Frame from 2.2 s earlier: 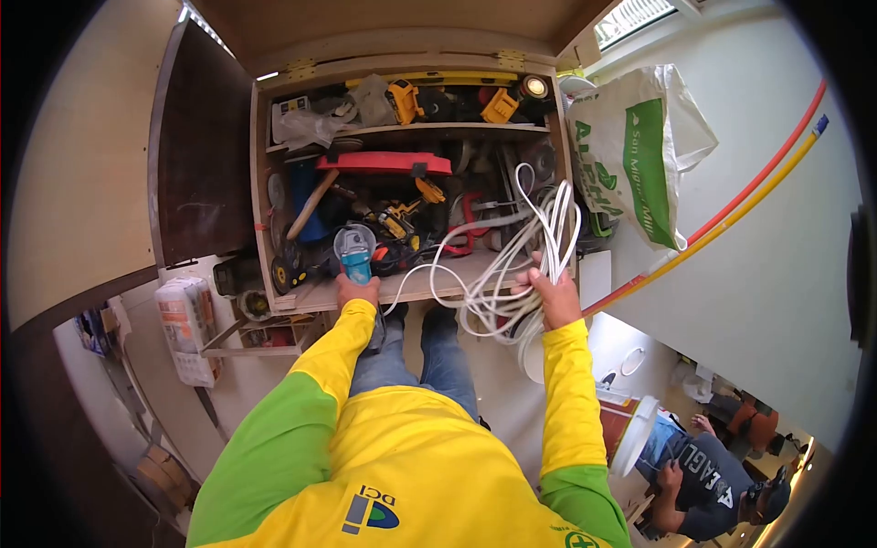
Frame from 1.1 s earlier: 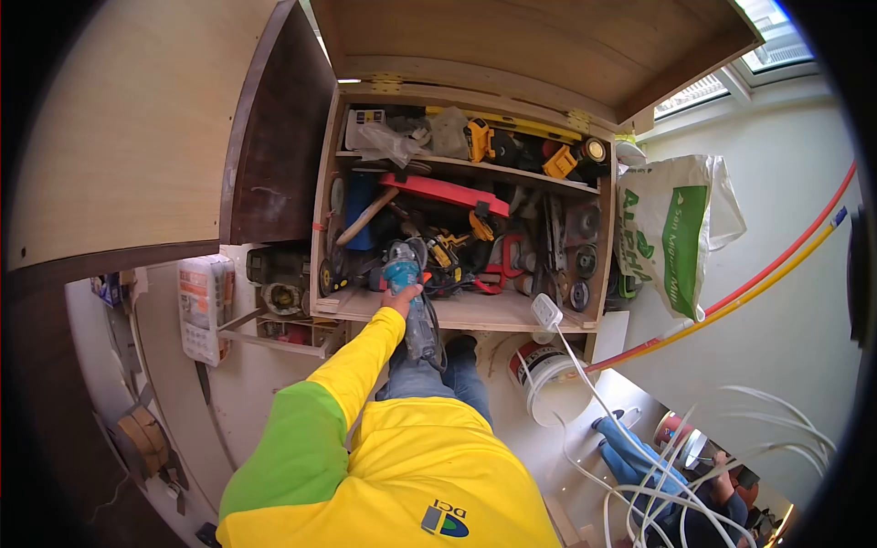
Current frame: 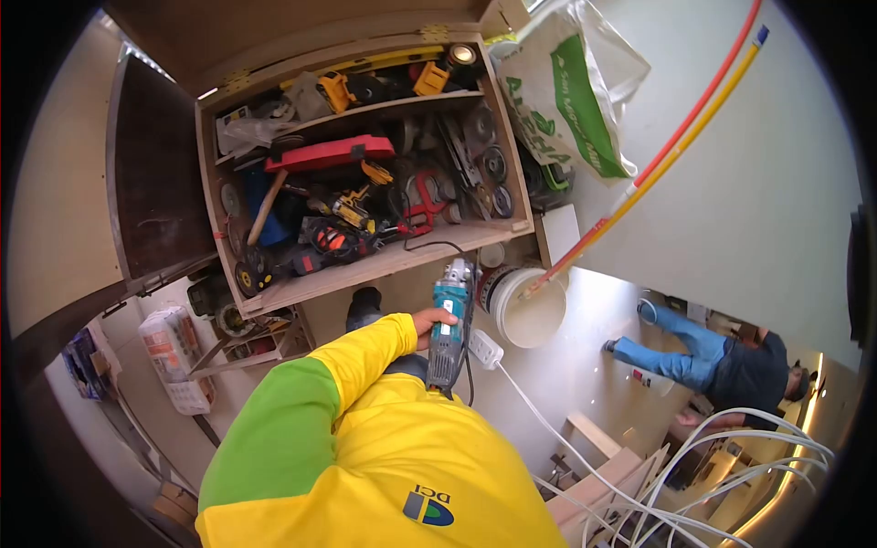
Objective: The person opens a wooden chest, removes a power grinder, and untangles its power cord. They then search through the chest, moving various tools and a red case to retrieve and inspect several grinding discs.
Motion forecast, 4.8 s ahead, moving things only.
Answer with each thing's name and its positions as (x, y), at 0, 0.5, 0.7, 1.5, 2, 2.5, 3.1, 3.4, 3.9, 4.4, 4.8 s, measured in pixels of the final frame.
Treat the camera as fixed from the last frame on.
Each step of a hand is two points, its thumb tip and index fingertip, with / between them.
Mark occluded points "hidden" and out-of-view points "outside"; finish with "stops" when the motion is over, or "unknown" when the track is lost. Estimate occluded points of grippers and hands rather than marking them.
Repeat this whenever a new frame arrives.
teal angle grinder: hidden (460, 326) (471, 341) (486, 364) (454, 303) (452, 279) (449, 278) (447, 280) (447, 284) (451, 291) (461, 293)
white extension cord: hidden (673, 485) (609, 462) (509, 327) (469, 259) (469, 244) (466, 243) (462, 243) (458, 248) (461, 255) (466, 261)

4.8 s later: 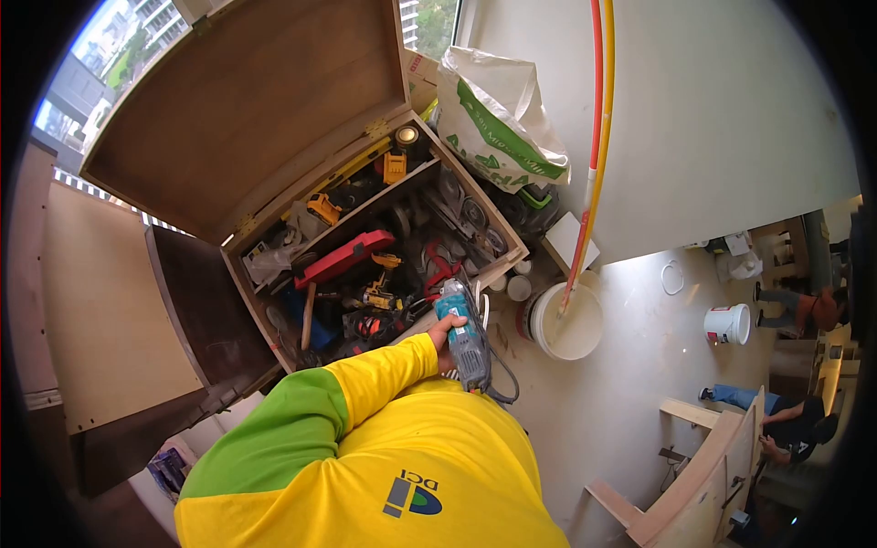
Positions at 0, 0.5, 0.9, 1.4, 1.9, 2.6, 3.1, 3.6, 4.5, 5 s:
teal angle grinder: (463, 329) (472, 336) (500, 371) (536, 391) (580, 413) (634, 463) (608, 465) (644, 468) (589, 439) (538, 413)
white extension cord: (482, 304) (489, 312) (428, 345) (439, 382) (547, 433) (693, 505) (704, 481) (753, 505) (642, 425) (581, 403)
left hand: (464, 316)/(479, 325) (477, 324)/(493, 337) (512, 363)/(511, 365) (549, 403)/(543, 387) (579, 445)/(577, 411) (595, 354)/(593, 370) (511, 166)/(527, 175) (354, 112)/(364, 122) (560, 416)/(559, 410) (516, 402)/(514, 391)
right hand: (529, 481)/(524, 486) (533, 475)/(527, 479) (525, 389)/(516, 384) (558, 400)/(536, 395) (582, 426)/(566, 411) (629, 483)/(606, 458) (617, 497)/(588, 470) (638, 489)/(618, 458) (592, 438)/(576, 437) (536, 409)/(536, 422)

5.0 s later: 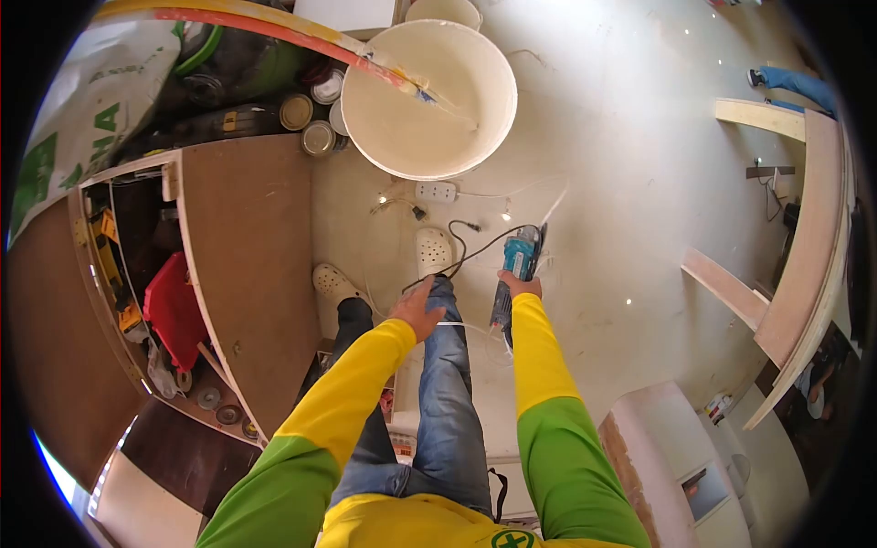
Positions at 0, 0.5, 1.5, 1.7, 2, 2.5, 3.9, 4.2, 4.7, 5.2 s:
teal angle grinder: (517, 267) (474, 222) (425, 235) (396, 257) stops
white extension cord: (528, 281) (483, 225) (355, 290) stops
yellow and black cordless drill: (215, 296) (215, 296) (215, 296) (215, 296) (215, 296) (215, 296) (199, 412) (205, 396) (201, 322) hidden
left hand: (437, 307)/(430, 284) (354, 390)/(336, 373) (321, 379)/(318, 375) (314, 377)/(312, 370) (310, 374)/(306, 366) (204, 365)/(208, 355) (192, 400)/(191, 402) (199, 381)/(196, 384) (202, 316)/(200, 319) (128, 333)/(120, 333)
right hand: (502, 269)/(527, 276) (465, 239)/(491, 231) (413, 250)/(424, 246) (303, 200)/(319, 192) (172, 154)/(193, 118) (166, 163)/(190, 135) (162, 168)/(186, 138) (163, 167)/(186, 138) (152, 174)/(173, 145) (153, 173)/(173, 144)

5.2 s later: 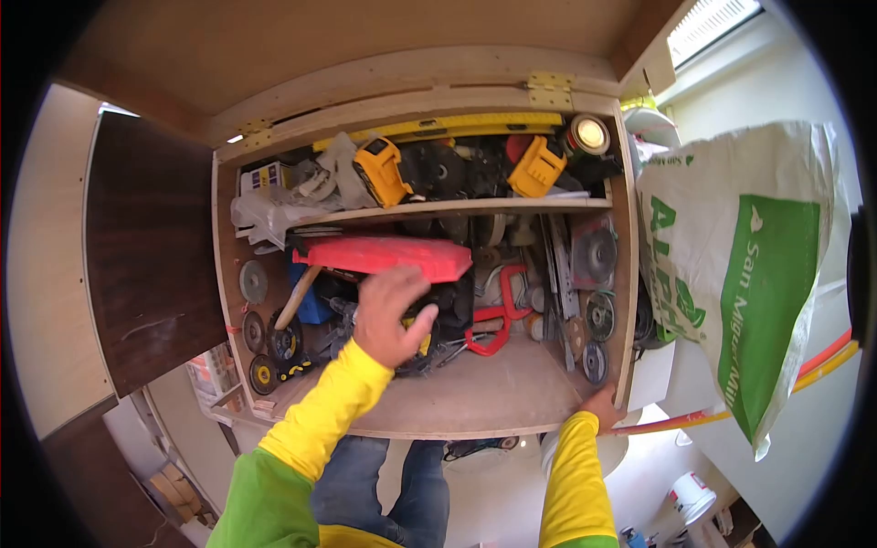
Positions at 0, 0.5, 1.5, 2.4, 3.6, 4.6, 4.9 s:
red plastic tool case: (382, 256) (379, 286) (377, 293) stops
clear plastic bag: (269, 214) (269, 214) (269, 214) (256, 199) (235, 186) (190, 187) (190, 240)
left hand: (431, 310)/(422, 278) (399, 343)/(396, 308) (404, 374)/(399, 333) (228, 174)/(229, 166) (233, 150)/(230, 147) (243, 194)/(235, 165) (285, 268)/(277, 259)
right hand: (614, 380)/(624, 402) (613, 380)/(625, 402) (614, 380)/(623, 402) (542, 406)/(536, 409) (546, 404)/(533, 412) (543, 409)/(538, 410) (542, 401)/(537, 409)

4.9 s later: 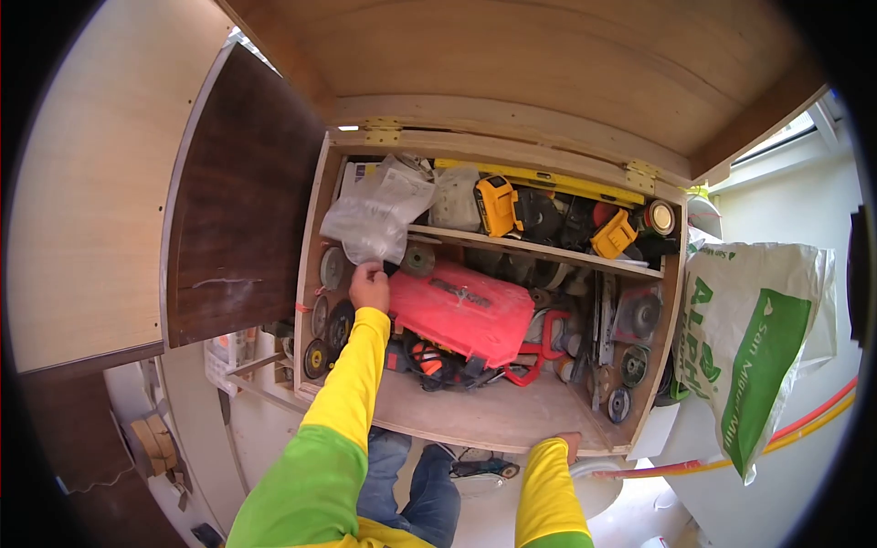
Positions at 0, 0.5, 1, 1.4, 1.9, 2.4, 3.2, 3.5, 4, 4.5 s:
yellow battery charger: (496, 205) (496, 205) (496, 205) (496, 205) (502, 196) (495, 199) (390, 194) stops
black and yellow battery pack: hidden hidden hidden hidden hidden (530, 214) (416, 181) (424, 176) (462, 197) (462, 197)
left hand: (379, 264)/(372, 254) (407, 259)/(402, 251) (400, 243)/(394, 229) (404, 256)/(393, 244) (540, 206)/(496, 171) (518, 195)/(489, 165) (393, 165)/(377, 157) (476, 186)/(478, 169) (517, 218)/(499, 196) (518, 207)/(504, 190)

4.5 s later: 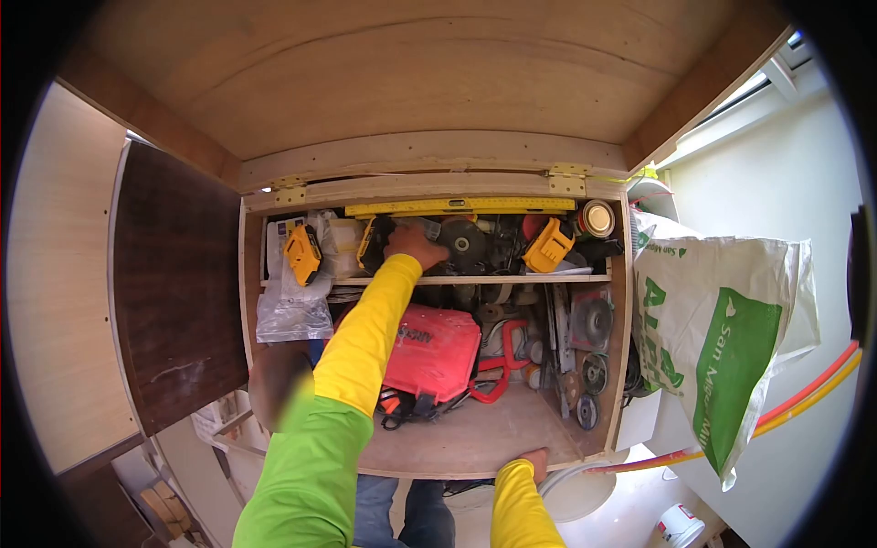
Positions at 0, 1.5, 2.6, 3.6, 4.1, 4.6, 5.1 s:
yellow battery charger: (302, 253) (302, 253) (387, 248) (403, 246) stops
left hand: (436, 241)/(421, 224) (447, 232)/(435, 211) (394, 261)/(391, 221) (355, 434)/(345, 430) (353, 432)/(345, 432) (354, 435)/(345, 435) (476, 307)/(477, 271)

